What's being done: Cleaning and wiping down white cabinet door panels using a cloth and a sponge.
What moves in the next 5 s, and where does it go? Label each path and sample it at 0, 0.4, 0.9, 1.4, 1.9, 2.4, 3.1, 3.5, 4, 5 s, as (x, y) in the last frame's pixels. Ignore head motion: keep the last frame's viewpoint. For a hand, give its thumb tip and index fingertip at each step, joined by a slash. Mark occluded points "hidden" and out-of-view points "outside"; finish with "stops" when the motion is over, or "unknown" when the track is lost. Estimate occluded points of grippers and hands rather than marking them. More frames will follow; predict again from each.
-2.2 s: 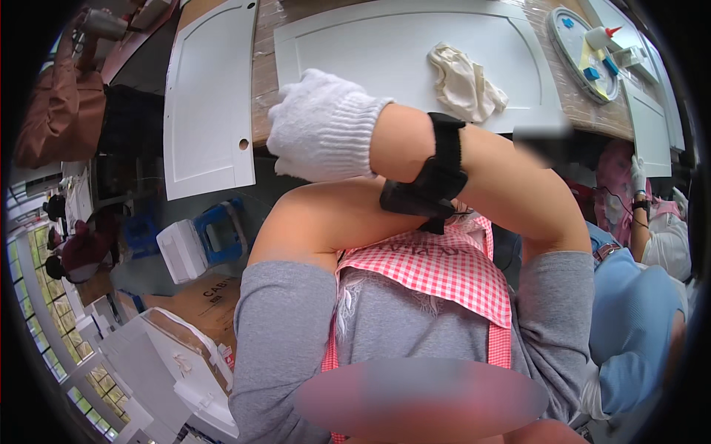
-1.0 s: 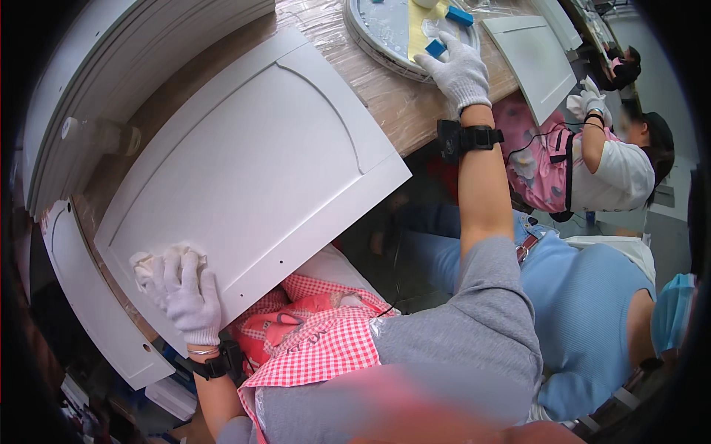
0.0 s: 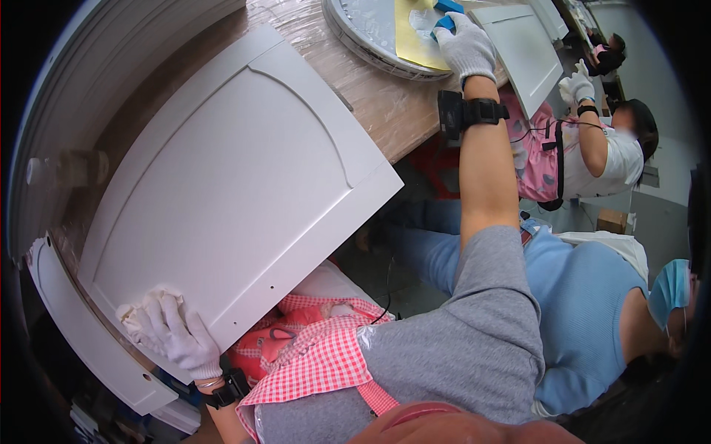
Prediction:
blue sponge block: (443, 26) (441, 83) (369, 194) (368, 191) (364, 191) (371, 187) (363, 161) (353, 145) (345, 123) (323, 107)
right hand: (435, 28)/(449, 14) (443, 92)/(460, 63) (377, 205)/(373, 181) (378, 200)/(369, 178) (375, 201)/(365, 178) (381, 198)/(367, 175) (376, 183)/(364, 159) (366, 160)/(356, 134) (361, 136)/(347, 108) (335, 114)/(318, 90)

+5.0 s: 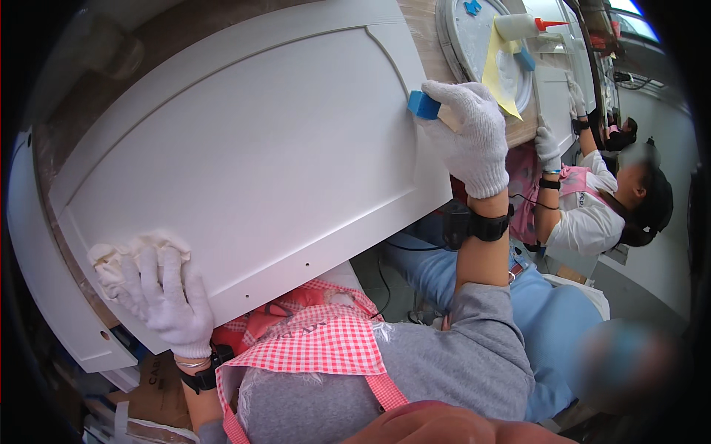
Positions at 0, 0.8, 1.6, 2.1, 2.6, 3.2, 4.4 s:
blue sponge block: (423, 105) (381, 23) (390, 24) (386, 33) (432, 178) (429, 193) (427, 197)
right hand: (423, 115)/(424, 89) (385, 35)/(384, 10) (392, 34)/(387, 9) (394, 44)/(386, 18) (435, 190)/(436, 166) (432, 206)/(437, 183) (425, 207)/(434, 186)

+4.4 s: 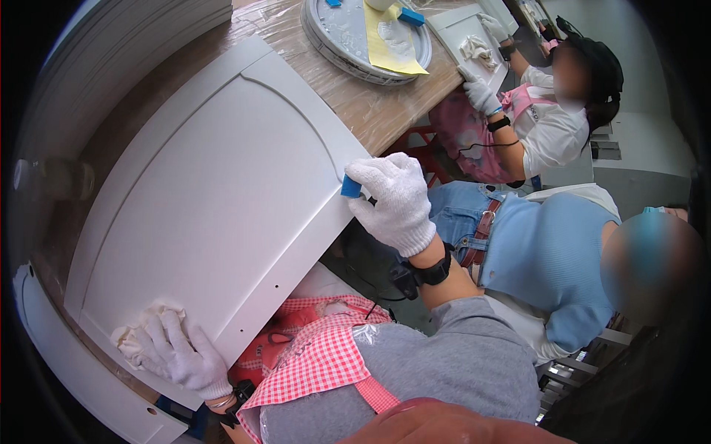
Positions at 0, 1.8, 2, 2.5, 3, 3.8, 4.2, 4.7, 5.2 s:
blue sponge block: (352, 186) (421, 41) (422, 38) (413, 38) (401, 144) (359, 191) (355, 188) (350, 195) (391, 152)
right hand: (357, 195)/(351, 174) (414, 43)/(424, 39) (409, 40)/(418, 37) (406, 40)/(415, 34) (398, 150)/(413, 121) (370, 202)/(361, 180) (366, 199)/(360, 174) (364, 202)/(357, 179) (388, 162)/(400, 138)

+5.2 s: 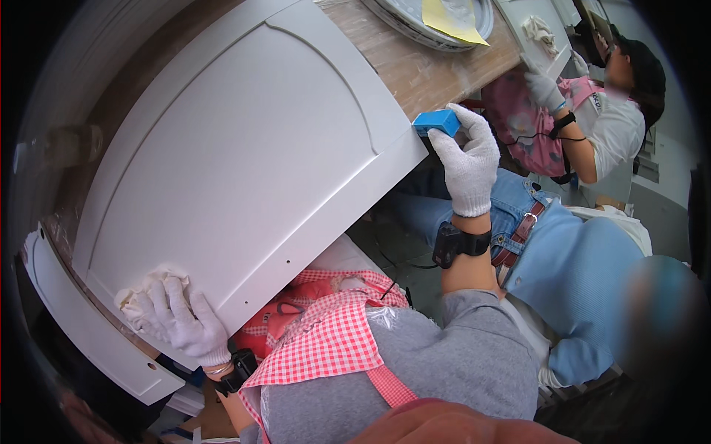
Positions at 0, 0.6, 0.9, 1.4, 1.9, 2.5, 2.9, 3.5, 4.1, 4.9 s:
white cloth: (147, 297) (149, 300) (150, 302) (150, 303) (147, 300) (145, 304) (149, 298) (170, 279) (415, 151) (349, 67)
blue sponge block: (437, 123) (389, 54) outside outside (447, 133) (450, 94) (433, 24) (439, 14) stops
left hand: (188, 294)/(172, 277) (193, 297)/(176, 279) (195, 298)/(177, 281) (196, 297)/(179, 280) (189, 293)/(173, 277) (183, 296)/(169, 279) (192, 295)/(174, 279) (169, 270)/(152, 257) (340, 211)/(317, 171) (321, 210)/(314, 167)
right hand: (431, 133)/(448, 108) (388, 56)/(396, 40) outside outside (446, 133)/(451, 118) (445, 98)/(461, 79) (421, 28)/(436, 8) (294, 248)/(261, 182) (413, 149)/(423, 119) (364, 75)/(359, 66)

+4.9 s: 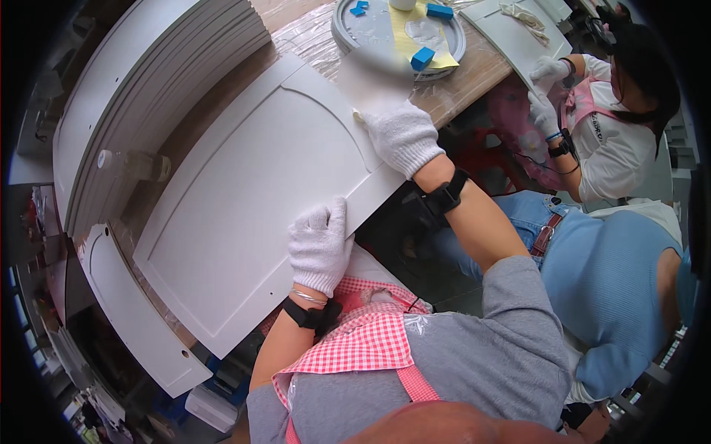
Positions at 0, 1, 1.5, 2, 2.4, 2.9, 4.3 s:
white cloth: (361, 118) (321, 71) (317, 65) (322, 64) (460, 180) (307, 78) (260, 125)
left hand: (346, 234)/(338, 198) (350, 234)/(348, 205) (351, 235)/(348, 204) (352, 238)/(350, 203) (351, 232)/(347, 197) (350, 236)/(350, 200) (352, 237)/(348, 223)
right hand: (373, 123)/(369, 116) (327, 73)/(327, 69) (322, 67)/(325, 65) (325, 68)/(331, 64) (446, 194)/(447, 187) (320, 77)/(317, 73) (263, 122)/(262, 119)

